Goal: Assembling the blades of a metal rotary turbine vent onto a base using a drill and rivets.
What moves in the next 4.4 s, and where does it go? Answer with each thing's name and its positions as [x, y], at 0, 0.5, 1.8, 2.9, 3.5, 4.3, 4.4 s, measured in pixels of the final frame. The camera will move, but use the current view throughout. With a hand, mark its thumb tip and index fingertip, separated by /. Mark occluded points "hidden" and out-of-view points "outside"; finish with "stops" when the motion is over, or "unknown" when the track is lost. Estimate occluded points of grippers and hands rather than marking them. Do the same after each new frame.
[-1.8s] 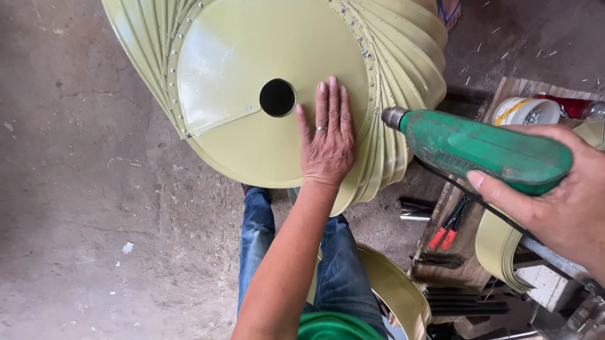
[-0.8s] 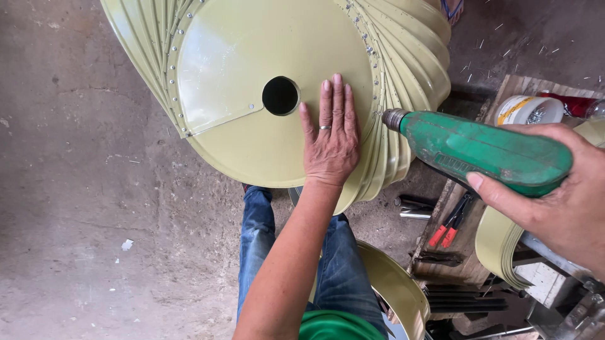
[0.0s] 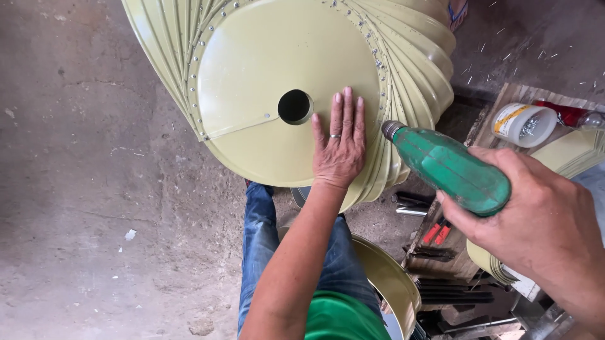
green electric drill: [449, 170] [447, 169] [443, 165] [445, 165] [440, 166] [481, 179] [545, 210]
right hand: [444, 194]/[475, 157] [445, 197]/[474, 155] [443, 194]/[471, 154] [444, 194]/[471, 153] [440, 198]/[465, 154] [468, 208]/[485, 160] [537, 244]/[536, 202]

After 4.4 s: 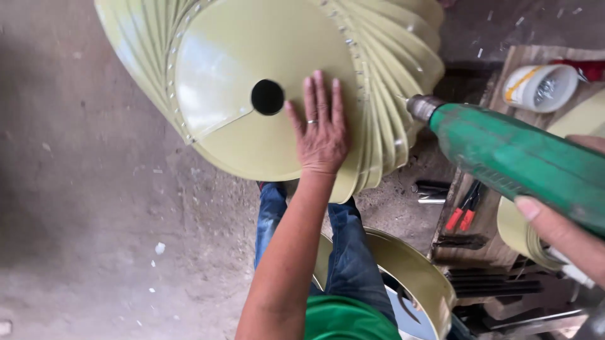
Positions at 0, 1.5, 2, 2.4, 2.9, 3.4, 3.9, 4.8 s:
green electric drill: [520, 162] [505, 147] stops
curved yellow-green metal blade: hidden [507, 195] [512, 190] [480, 165] [483, 225] [412, 316] [343, 197] [332, 188]
left hand: [340, 112]/[336, 79] outside [314, 15]/[354, 3] [290, 90]/[299, 78] [352, 116]/[351, 95] [346, 149]/[353, 148] [273, 217]/[269, 211] [258, 186]/[273, 169]
right hand: [525, 201]/[521, 157] [514, 221]/[495, 214] [519, 225]/[501, 215] [471, 214]/[459, 207] [480, 213]/[473, 206] outside/[494, 324] [327, 251]/[320, 247] [337, 205]/[367, 181]

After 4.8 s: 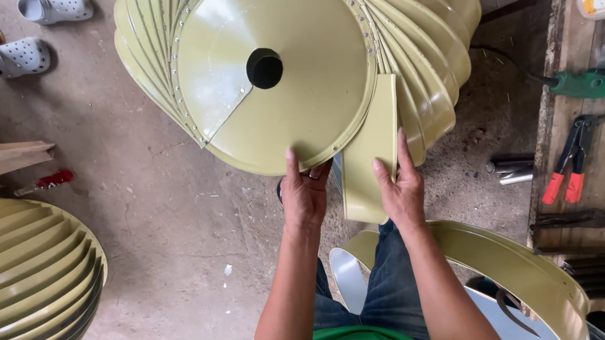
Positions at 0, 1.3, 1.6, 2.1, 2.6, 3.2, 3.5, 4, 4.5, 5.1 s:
curved yellow-green metal blade: [371, 151] [360, 164] [353, 164] [350, 165] [354, 158] [352, 157] [352, 156] [350, 156] [353, 163] [360, 146]
left hand: [289, 155]/[304, 144] [290, 149]/[296, 139] [288, 148]/[297, 139] [290, 146]/[297, 136] [303, 126]/[297, 144] outside outside outside unknown
right hand: [376, 162]/[405, 130] [360, 140]/[383, 104] [355, 137]/[378, 101] [356, 136]/[379, 101] [355, 136]/[379, 98] [356, 137]/[379, 100] [354, 135]/[378, 99] [354, 134]/[377, 96] [357, 132]/[379, 94] [420, 156]/[421, 142]

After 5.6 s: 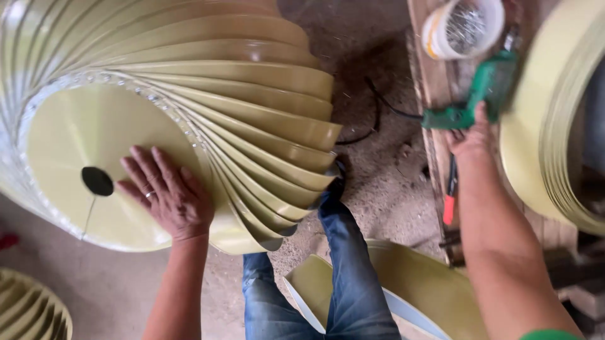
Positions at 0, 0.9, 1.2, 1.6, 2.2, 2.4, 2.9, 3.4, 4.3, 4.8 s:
green electric drill: [487, 90] [434, 191] [255, 195] [181, 186] [169, 179] [157, 189] [112, 194] [132, 195] [117, 202] [121, 203]
left hand: [186, 168]/[158, 148] [172, 174]/[142, 154] [160, 172]/[124, 158] [158, 172]/[126, 155] [163, 172]/[134, 152] [161, 172]/[132, 151] [170, 171]/[145, 147] stops
right hand: [485, 102]/[477, 113] [470, 225]/[440, 184] [232, 239]/[241, 185] [149, 226]/[134, 182] [141, 226]/[128, 171] [132, 236]/[120, 172] [84, 238]/[75, 171] [109, 237]/[102, 165] [102, 248]/[84, 172] [113, 252]/[100, 174]

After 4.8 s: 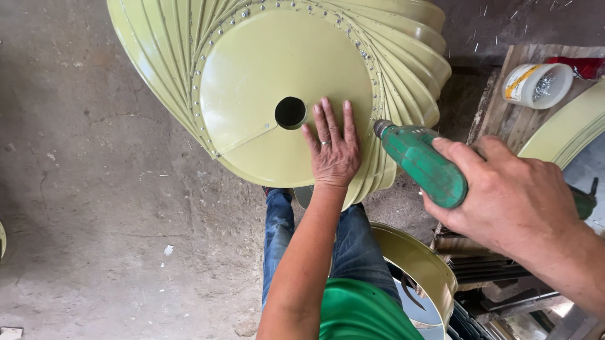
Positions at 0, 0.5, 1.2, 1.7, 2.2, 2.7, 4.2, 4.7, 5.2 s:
green electric drill: [423, 163] [423, 161] [429, 164] [437, 161] [436, 165] [435, 163] [438, 157] [429, 147] [551, 218]
right hand: [432, 201]/[444, 142] [431, 198]/[444, 142] [435, 199]/[446, 142] [440, 187]/[455, 142] [437, 193]/[450, 145] [439, 194]/[452, 145] [438, 186]/[452, 137] [432, 185]/[448, 129] [579, 245]/[572, 226]

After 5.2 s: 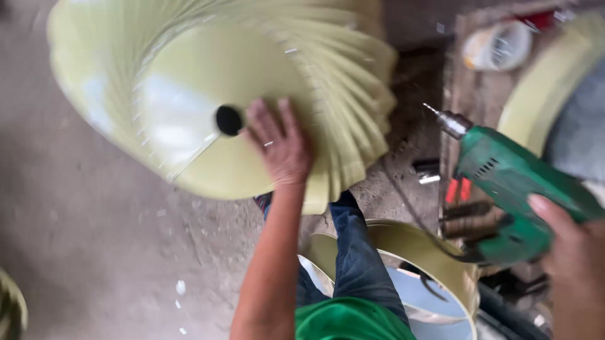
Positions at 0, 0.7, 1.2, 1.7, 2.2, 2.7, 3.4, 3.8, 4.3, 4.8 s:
green electric drill: [520, 184] [508, 146] [492, 139] stops
curved yellow-green metal blade: hidden hidden [509, 183] [493, 175] [446, 236] [394, 306] [366, 224] [343, 235] [328, 224] [315, 221]
left hand: [295, 127]/[284, 99] [309, 135]/[301, 106] unknown
right hand: [546, 205]/[538, 188] [540, 157]/[522, 147] [528, 208]/[501, 209] [514, 244]/[496, 239] unknown

